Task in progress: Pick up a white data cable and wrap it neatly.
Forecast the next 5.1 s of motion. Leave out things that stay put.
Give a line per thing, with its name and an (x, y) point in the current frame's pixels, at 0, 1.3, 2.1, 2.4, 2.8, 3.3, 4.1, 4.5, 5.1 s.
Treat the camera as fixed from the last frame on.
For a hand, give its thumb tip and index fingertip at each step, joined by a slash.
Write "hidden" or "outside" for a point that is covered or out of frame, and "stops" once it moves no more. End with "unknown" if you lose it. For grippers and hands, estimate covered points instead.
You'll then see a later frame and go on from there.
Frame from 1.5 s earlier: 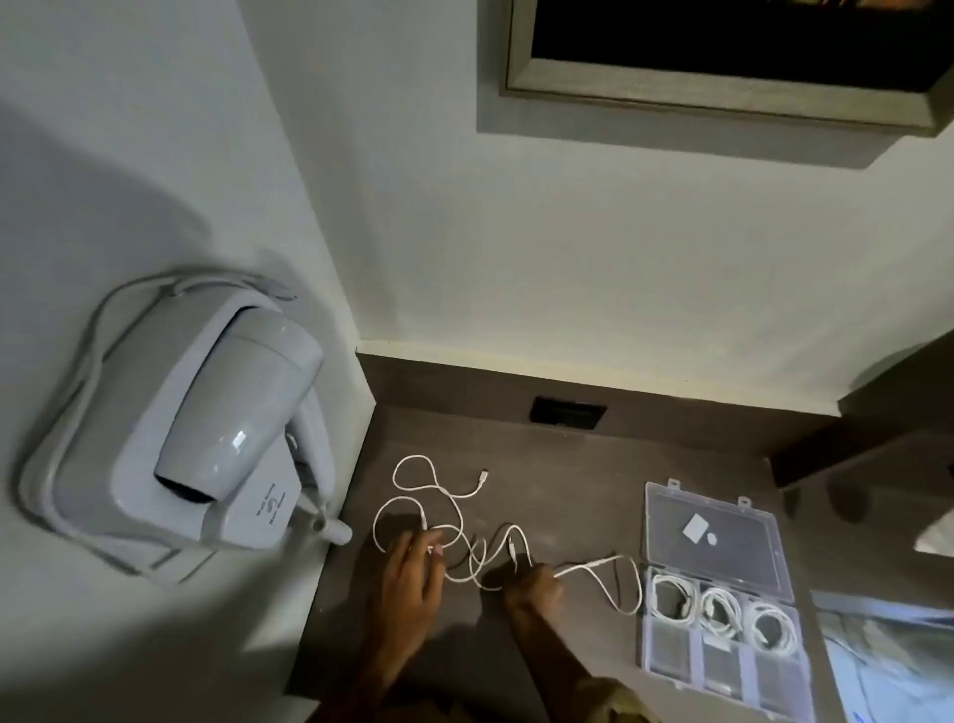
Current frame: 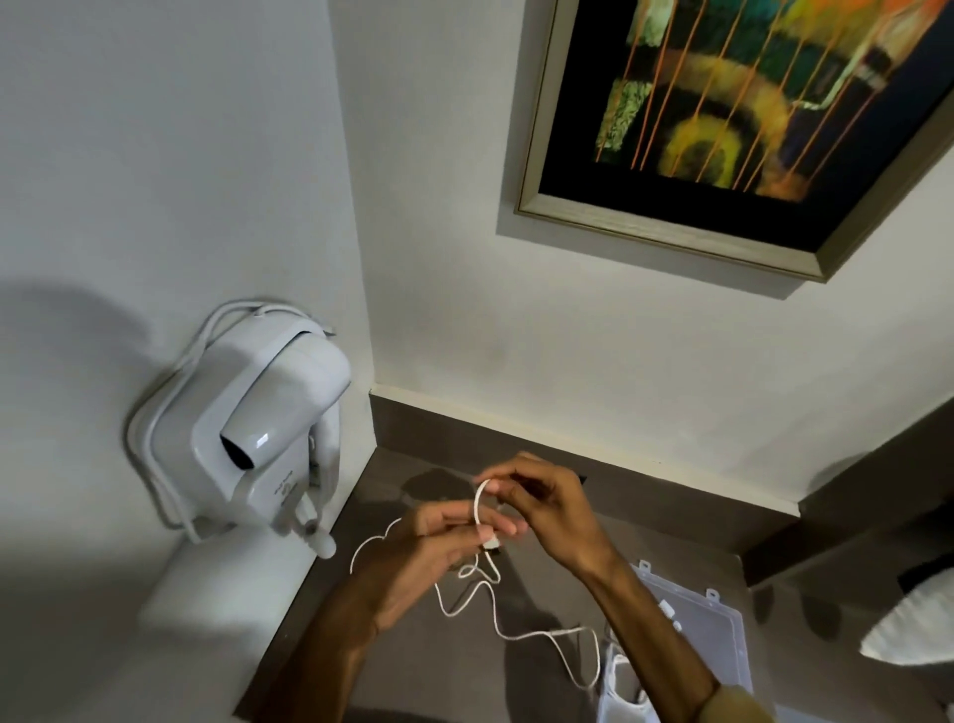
white data cable: (483, 544) (577, 470) (606, 472) (619, 453) (627, 465) (609, 434) (667, 459) (646, 451) (676, 483)
left hand: (492, 523)/(515, 525) (533, 463)/(559, 480) (570, 505)/(579, 479) (529, 423)/(611, 434) (580, 464)/(595, 463) (504, 384)/(590, 400) (566, 412)/(658, 449) (570, 446)/(593, 451) (598, 456)/(632, 501)
right hand: (493, 480)/(478, 474) (577, 436)/(564, 436) (607, 449)/(604, 447) (570, 482)/(559, 500) (617, 458)/(615, 458) (548, 527)/(541, 516) (598, 469)/(575, 468) (624, 500)/(616, 520) (612, 471)/(592, 448)

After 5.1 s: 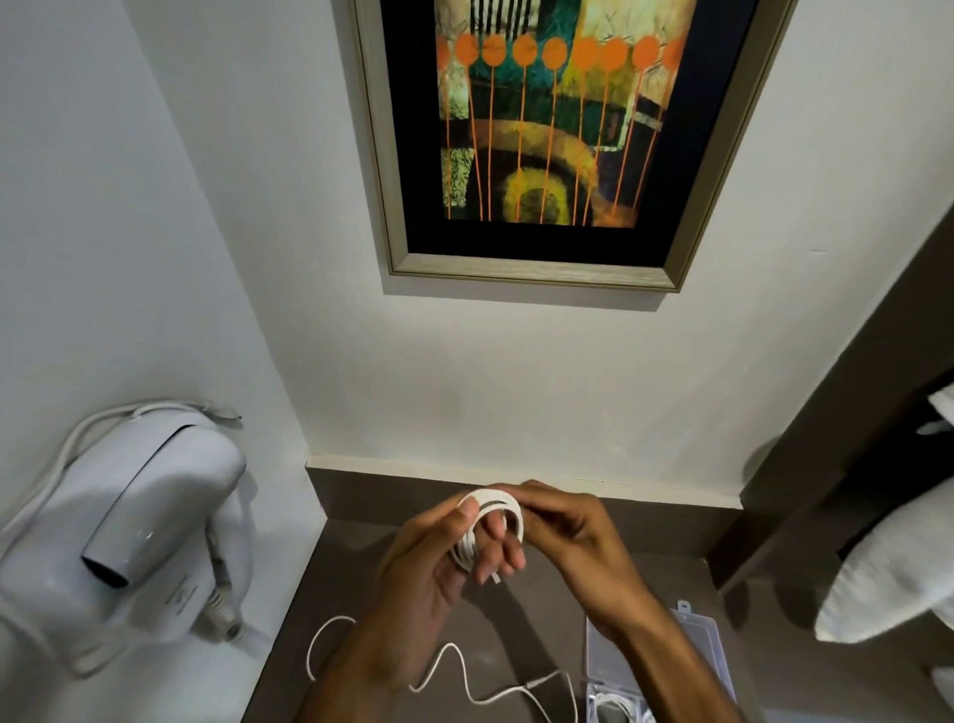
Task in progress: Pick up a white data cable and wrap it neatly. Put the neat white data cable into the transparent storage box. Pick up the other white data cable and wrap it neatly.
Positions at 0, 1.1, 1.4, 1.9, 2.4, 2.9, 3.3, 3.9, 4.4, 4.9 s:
white data cable: (489, 525) (574, 579) (627, 607) (669, 686) outside outside outside outside stops
white data cable: (458, 653) (458, 653) (458, 653) (458, 653) (458, 653) (458, 653) (458, 653) (486, 647) (414, 582) (383, 538)
left hand: (470, 501)/(505, 541) (543, 553)/(554, 549) (582, 587)/(593, 581) (623, 665)/(624, 655) outside outside outside (472, 640)/(466, 604) (394, 568)/(421, 559) (334, 487)/(347, 456)
right hand: (507, 509)/(483, 490) (583, 574)/(569, 553) (608, 617)/(606, 593) (652, 688)/(655, 667) outside outside outside (511, 625)/(500, 617) (430, 533)/(407, 523) (371, 618)/(373, 618)

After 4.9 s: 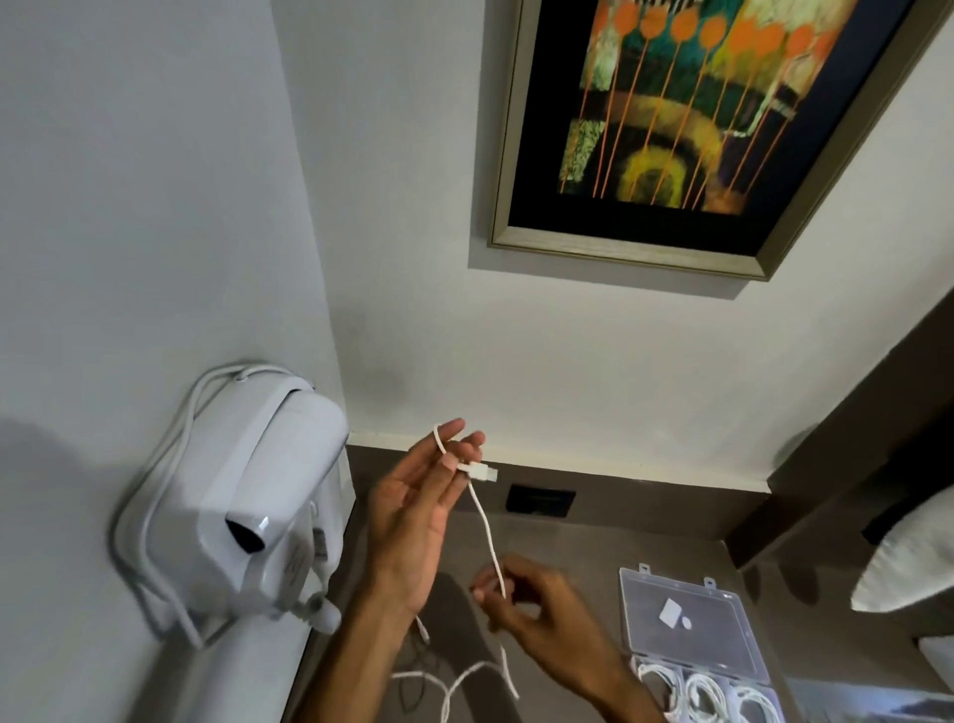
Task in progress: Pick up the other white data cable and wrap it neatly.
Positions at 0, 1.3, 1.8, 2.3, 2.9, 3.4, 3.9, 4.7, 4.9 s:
white data cable: (480, 510) (518, 509) (518, 506) (550, 523) (535, 522) (530, 522) (503, 489) (501, 488) (548, 525)
left hand: (456, 456)/(457, 426) (512, 508)/(538, 478) (539, 532)/(544, 456) (548, 578)/(601, 495) (470, 457)/(568, 499) (523, 507)/(564, 505) (496, 462)/(542, 457) (482, 457)/(547, 461) (538, 483)/(595, 508)
right hand: (478, 588)/(478, 588) (553, 505)/(553, 509) (519, 556)/(512, 583) (575, 510)/(586, 507) (558, 495)/(546, 504) (575, 489)/(581, 488) (511, 579)/(516, 571) (521, 578)/(514, 559) (573, 524)/(583, 517)

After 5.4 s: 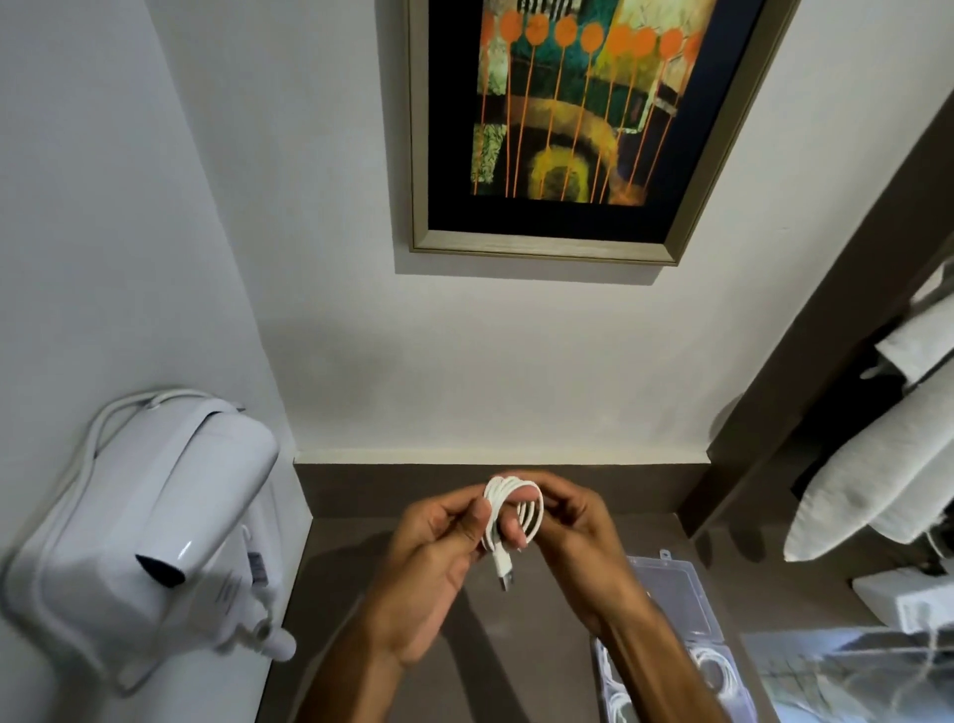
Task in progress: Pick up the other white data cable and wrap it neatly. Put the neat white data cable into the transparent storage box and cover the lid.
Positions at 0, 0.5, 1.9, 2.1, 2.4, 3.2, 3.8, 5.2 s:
white data cable: (511, 516) (539, 542) (703, 633) (699, 672) (688, 710) outside outside (679, 680)
transparent storage box: (671, 644) (671, 644) (671, 644) (671, 644) (671, 644) (671, 644) (671, 644) (813, 571)
left hand: (490, 490)/(526, 490) (526, 516)/(544, 515) (679, 613)/(680, 609) (679, 643)/(669, 633) (674, 713)/(661, 711) (682, 721)/(682, 715) (676, 715)/(670, 699) (618, 575)/(626, 609)
right hand: (505, 509)/(494, 479) (536, 537)/(535, 512) (716, 612)/(697, 601) (710, 675)/(703, 650) (700, 711)/(708, 703) outside outside/(700, 710) (718, 573)/(695, 598)

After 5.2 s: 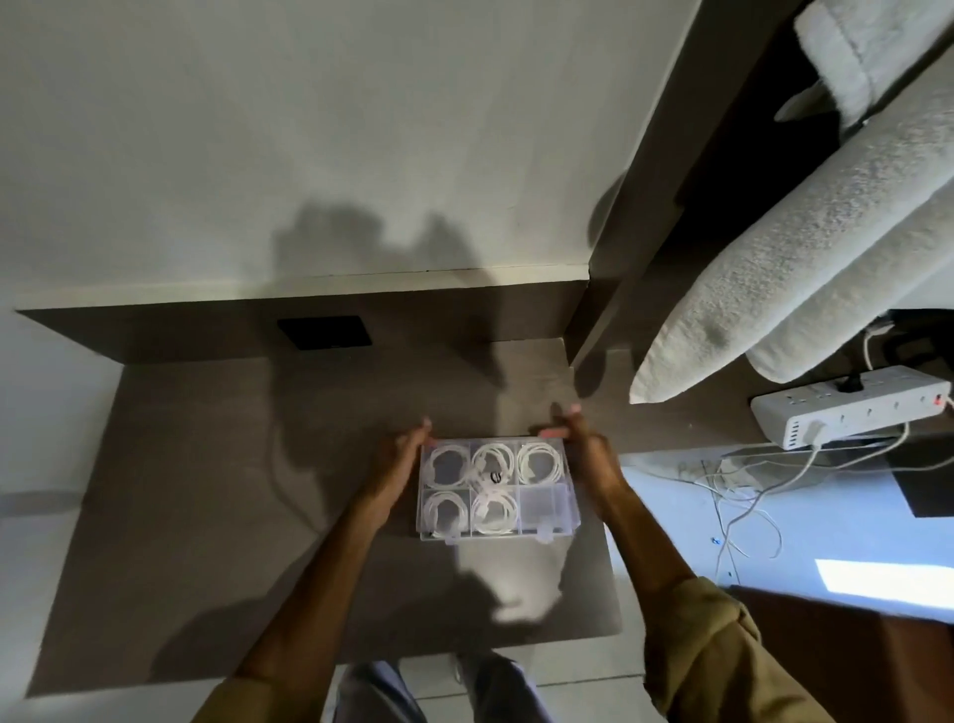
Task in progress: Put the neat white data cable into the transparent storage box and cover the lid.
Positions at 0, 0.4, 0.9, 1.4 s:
transparent storage box: (495, 487) (493, 493) (492, 491) (508, 374)
left hand: (435, 420)/(445, 452) (472, 550)/(437, 472) (471, 585)/(445, 511) (467, 418)/(456, 372)
right hand: (561, 411)/(537, 435) (523, 552)/(545, 469) (531, 537)/(566, 481) (546, 414)/(560, 372)

